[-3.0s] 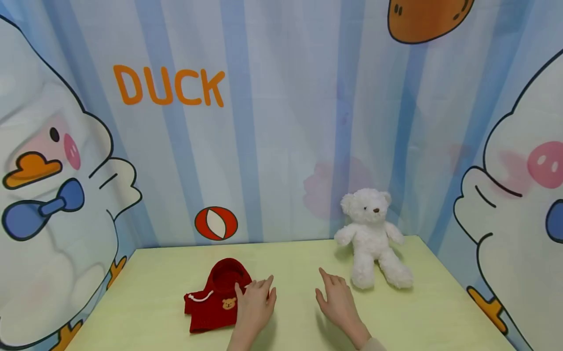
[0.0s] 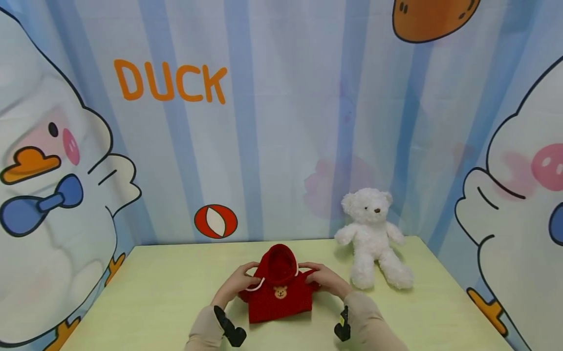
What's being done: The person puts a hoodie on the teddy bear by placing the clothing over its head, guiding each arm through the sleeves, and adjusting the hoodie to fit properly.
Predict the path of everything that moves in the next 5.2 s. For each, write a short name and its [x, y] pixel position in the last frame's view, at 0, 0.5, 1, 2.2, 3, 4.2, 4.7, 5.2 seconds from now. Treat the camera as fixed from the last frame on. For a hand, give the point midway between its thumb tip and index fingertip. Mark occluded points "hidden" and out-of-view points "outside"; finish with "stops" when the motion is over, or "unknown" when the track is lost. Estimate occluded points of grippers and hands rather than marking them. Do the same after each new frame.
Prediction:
red hoodie: [280, 289] [319, 266] [358, 232] [374, 229] [374, 233] [326, 249] [305, 257] [298, 265]
white teddy bear: [371, 237] [371, 237] [371, 237] [371, 237] [382, 251] [340, 273] [317, 285] [303, 298]
left hand: [263, 265] [296, 243] [331, 222] [342, 224] [340, 223] [296, 237] [273, 245] [266, 249]
right hand: [299, 266] [334, 244] [369, 216] [383, 212] [383, 215] [342, 231] [321, 238] [315, 243]

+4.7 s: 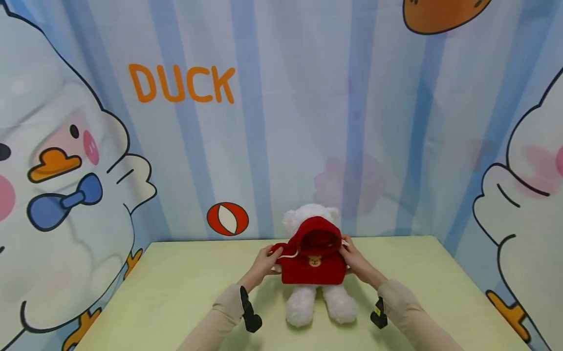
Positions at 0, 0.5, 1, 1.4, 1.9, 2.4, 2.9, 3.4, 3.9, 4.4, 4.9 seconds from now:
red hoodie: [314, 255] [306, 263] [308, 263] [308, 259] [305, 247] [305, 230] [308, 221] [306, 235] [306, 236] [306, 216] [309, 212]
white teddy bear: [317, 284] [304, 294] [291, 284] stops
left hand: [283, 243] [275, 246] [278, 244] [283, 239] [279, 223] [276, 206] [274, 200] [290, 220] [289, 223] [287, 202] [286, 200]
right hand: [331, 236] [324, 241] [324, 247] [322, 241] [322, 230] [323, 213] [322, 200] [315, 208] [315, 227] [317, 208] [323, 197]

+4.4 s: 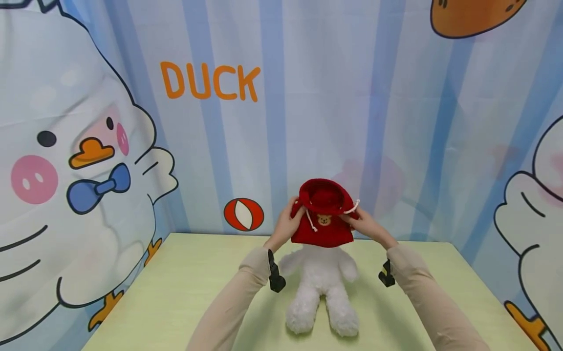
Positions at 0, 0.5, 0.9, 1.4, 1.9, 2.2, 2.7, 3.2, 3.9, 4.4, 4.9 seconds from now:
red hoodie: [323, 215] [325, 211] [321, 213] [324, 212] [322, 210] [324, 205] [321, 202] [319, 205] [319, 205] [320, 207] [319, 214]
left hand: [304, 200] [304, 199] [306, 212] [303, 221] [308, 206] [312, 200] [306, 199] [306, 202] [308, 205] [304, 214] [308, 223]
right hand: [333, 208] [340, 197] [331, 209] [337, 219] [330, 206] [330, 200] [329, 198] [331, 206] [331, 209] [334, 216] [335, 225]

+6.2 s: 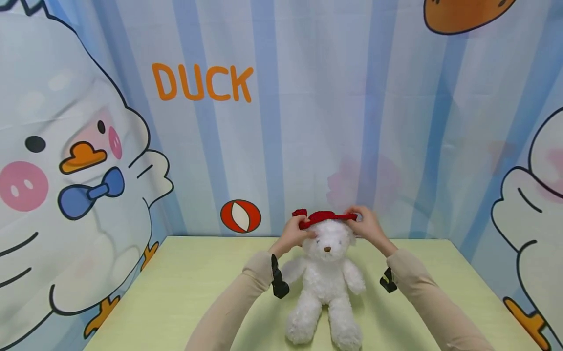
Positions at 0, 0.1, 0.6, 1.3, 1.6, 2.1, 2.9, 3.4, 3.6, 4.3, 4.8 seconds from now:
left hand: [309, 227] [307, 228] [304, 236] [304, 237] [302, 234] [305, 234] [300, 237] [306, 238] [308, 239] [313, 237] [316, 236]
right hand: [340, 216] [338, 219] [338, 235] [339, 240] [340, 236] [342, 232] [346, 235] [343, 235] [341, 236] [334, 233] [331, 240]

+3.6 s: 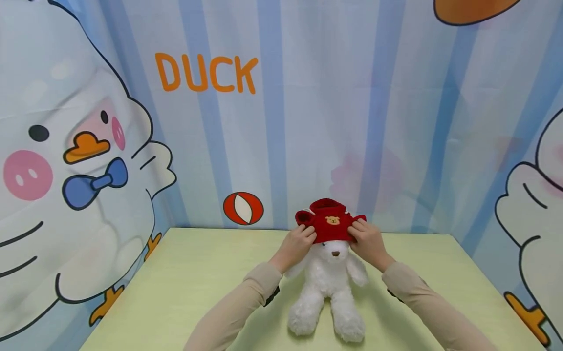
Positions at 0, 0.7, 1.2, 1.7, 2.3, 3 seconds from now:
left hand: [311, 233] [316, 231] [319, 230] [320, 236] [319, 236] [326, 248]
right hand: [344, 230] [337, 228] [334, 234] [330, 240] [334, 236] [335, 248]

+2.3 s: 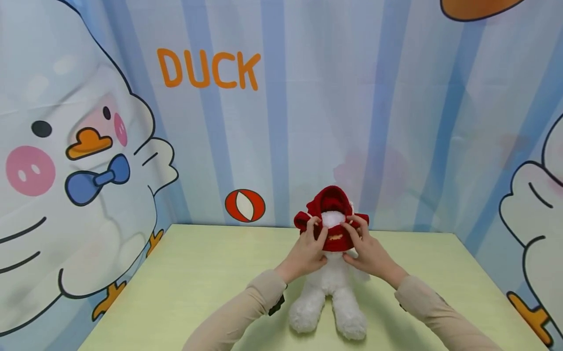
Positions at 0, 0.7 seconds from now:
left hand: [321, 235] [328, 246]
right hand: [336, 234] [337, 246]

